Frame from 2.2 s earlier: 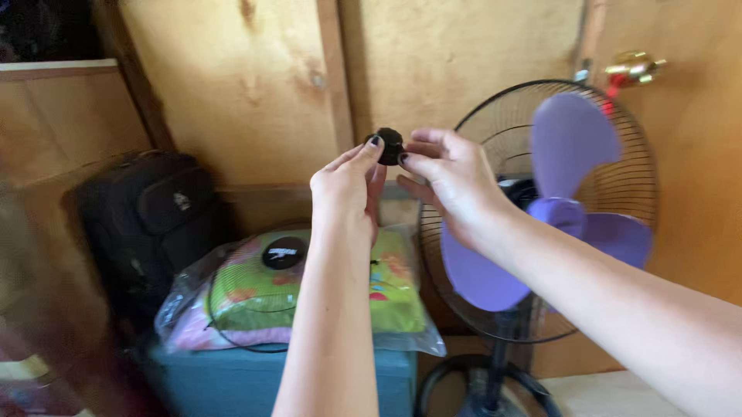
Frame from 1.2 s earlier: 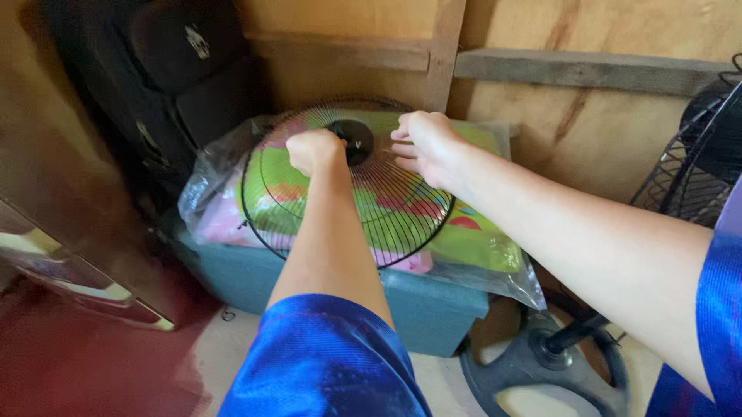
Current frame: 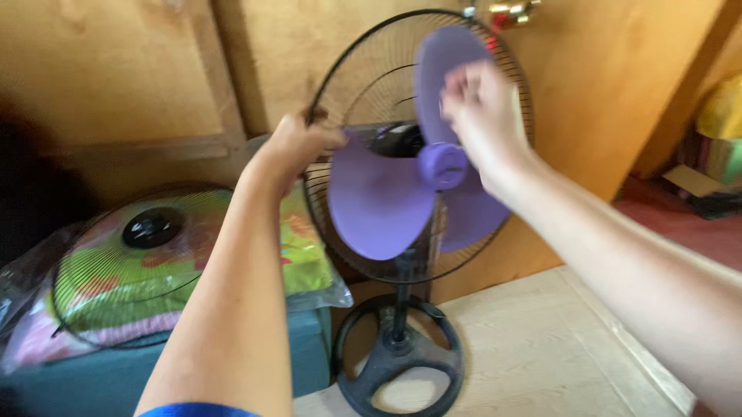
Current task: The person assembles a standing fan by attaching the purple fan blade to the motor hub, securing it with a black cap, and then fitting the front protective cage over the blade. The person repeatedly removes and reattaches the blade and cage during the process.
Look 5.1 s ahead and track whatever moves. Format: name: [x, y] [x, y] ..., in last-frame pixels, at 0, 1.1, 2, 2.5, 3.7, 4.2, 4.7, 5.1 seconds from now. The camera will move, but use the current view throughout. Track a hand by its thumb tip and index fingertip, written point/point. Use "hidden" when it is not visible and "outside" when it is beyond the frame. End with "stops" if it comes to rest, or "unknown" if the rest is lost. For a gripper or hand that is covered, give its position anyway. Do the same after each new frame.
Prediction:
purple fan blade: [442, 166] [437, 173] [463, 137] [432, 96] [401, 53] [455, 57] [501, 47] [498, 139]
left hand: [341, 136]/[330, 124] [330, 153]/[315, 141] [328, 128]/[292, 127] [289, 112]/[301, 115] [212, 66]/[222, 28] [224, 43]/[315, 53] [359, 65]/[382, 63] [417, 90]/[420, 62]
right hand: [438, 106]/[444, 88] [434, 178]/[467, 157] [458, 165]/[500, 121] [460, 129]/[476, 75] [624, 29]/outside outside outside [508, 175]/[530, 90]

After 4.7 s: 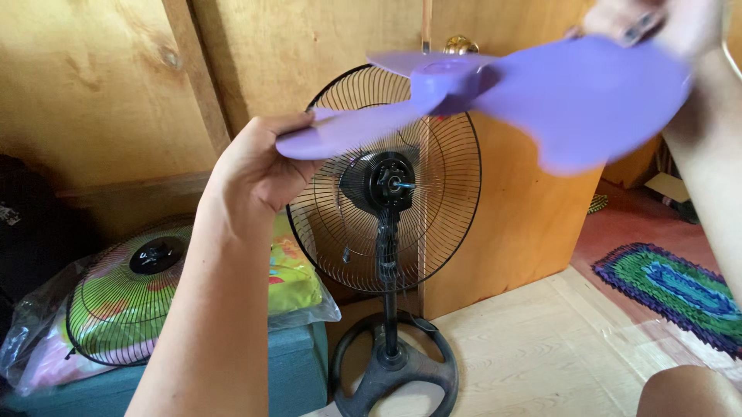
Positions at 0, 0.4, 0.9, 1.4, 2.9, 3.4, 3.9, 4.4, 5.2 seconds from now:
purple fan blade: [446, 81] [452, 156] [432, 183] [411, 179] [405, 185] stops
left hand: [309, 106]/[332, 102] [353, 122]/[359, 101] [293, 166]/[272, 137] [295, 181]/[290, 145] [290, 194]/[290, 154] [299, 191]/[290, 160] [333, 196]/[301, 157] [322, 185]/[301, 183] [395, 176]/[411, 202]
right hand: outside [443, 184]/[455, 116] [416, 200]/[441, 162] [397, 195]/[417, 160] [408, 186]/[417, 186] [411, 183]/[416, 187] [409, 184]/[412, 191] [424, 198]/[430, 185] [414, 183]/[414, 188]

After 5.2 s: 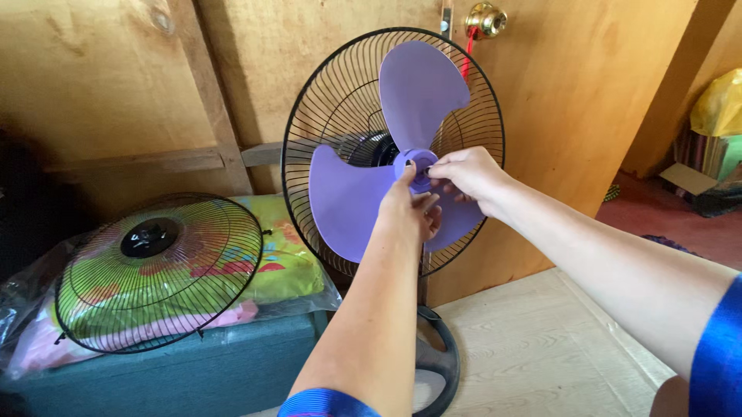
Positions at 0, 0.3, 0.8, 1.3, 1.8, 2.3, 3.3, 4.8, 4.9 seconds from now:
left hand: [410, 163]/[427, 193] [414, 163]/[429, 195] [397, 168]/[419, 197] [397, 180]/[411, 197] [396, 183]/[407, 197] [401, 183]/[405, 195] [378, 172]/[381, 178] [374, 193]/[378, 196] [375, 191]/[379, 194]
right hand: [432, 172]/[431, 178] [430, 175]/[431, 183] [431, 162]/[428, 181] [426, 172]/[437, 176] [431, 176]/[435, 175] [460, 145]/[461, 140] [457, 192]/[453, 167] [474, 202]/[455, 174] [460, 200]/[440, 172]

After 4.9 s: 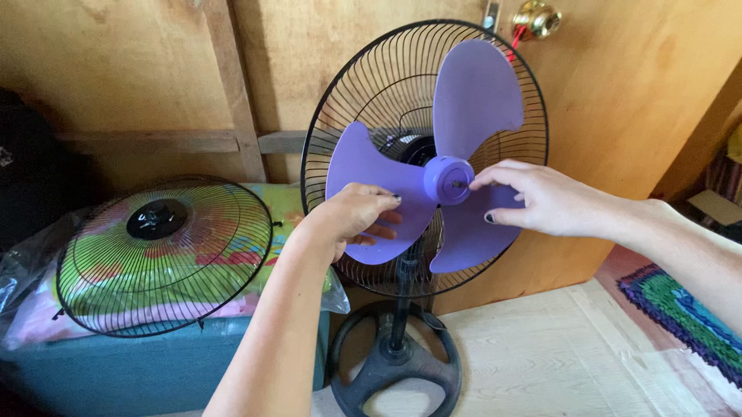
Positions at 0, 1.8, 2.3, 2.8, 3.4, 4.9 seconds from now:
black blade cap: [156, 215] [156, 215] [156, 215] [156, 215] [156, 215] [387, 130]
left hand: [396, 201]/[399, 203] [419, 194]/[416, 193] [426, 201]/[424, 202] [411, 190]/[410, 194] [242, 153]/[257, 148] [337, 89]/[364, 108]

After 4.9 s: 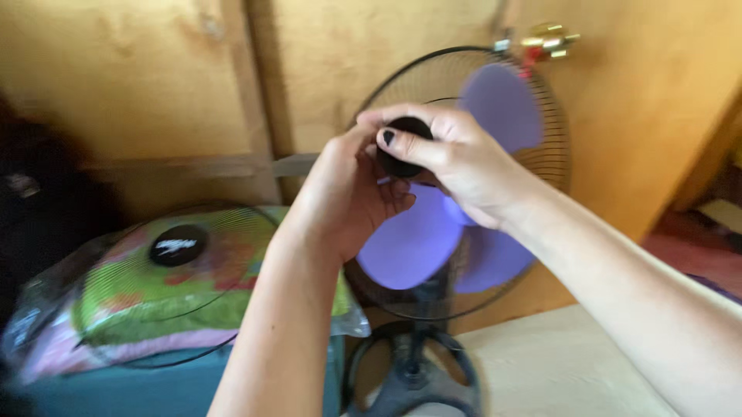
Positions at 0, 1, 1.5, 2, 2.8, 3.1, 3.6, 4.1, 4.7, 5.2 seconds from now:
black blade cap: [405, 147] [480, 202] [475, 209] [481, 203] [487, 201] [476, 207] stops
left hand: [375, 117]/[401, 135] [382, 204]/[353, 185] [369, 219]/[355, 209] [364, 221]/[354, 213] [366, 225]/[356, 218] stops
right hand: [386, 137]/[364, 122] [478, 224]/[499, 197] [476, 235]/[495, 198] [484, 221]/[495, 190] [493, 222]/[500, 196] [487, 229]/[487, 204] [484, 227]/[486, 195] [485, 232]/[493, 188] [482, 234]/[489, 194] [495, 228]/[479, 208]

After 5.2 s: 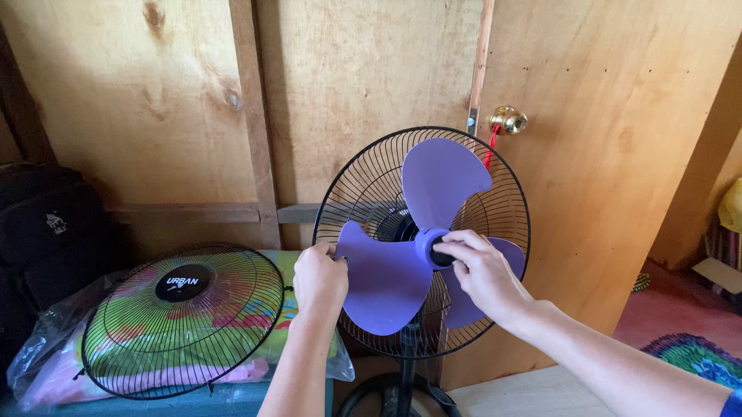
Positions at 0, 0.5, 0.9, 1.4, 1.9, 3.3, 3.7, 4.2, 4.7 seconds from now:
black wire front fan cage: [184, 313] [184, 313] [184, 313] [184, 313] [184, 313] [184, 313] [184, 313] [184, 313] [191, 293]
left hand: [344, 260]/[337, 255] [344, 260]/[337, 256] [345, 261]/[339, 256] [346, 262]/[338, 256] [345, 261]/[338, 255] [345, 259]/[340, 254] [345, 255]/[339, 249] [222, 240]/[219, 248] [133, 352]/[130, 364]
right hand: [450, 266]/[438, 248] [445, 265]/[453, 247] [443, 265]/[457, 246] [443, 267]/[457, 243] [444, 260]/[454, 240] [439, 253]/[460, 274] [436, 253]/[462, 271] [271, 264]/[282, 289] [265, 269]/[278, 277]

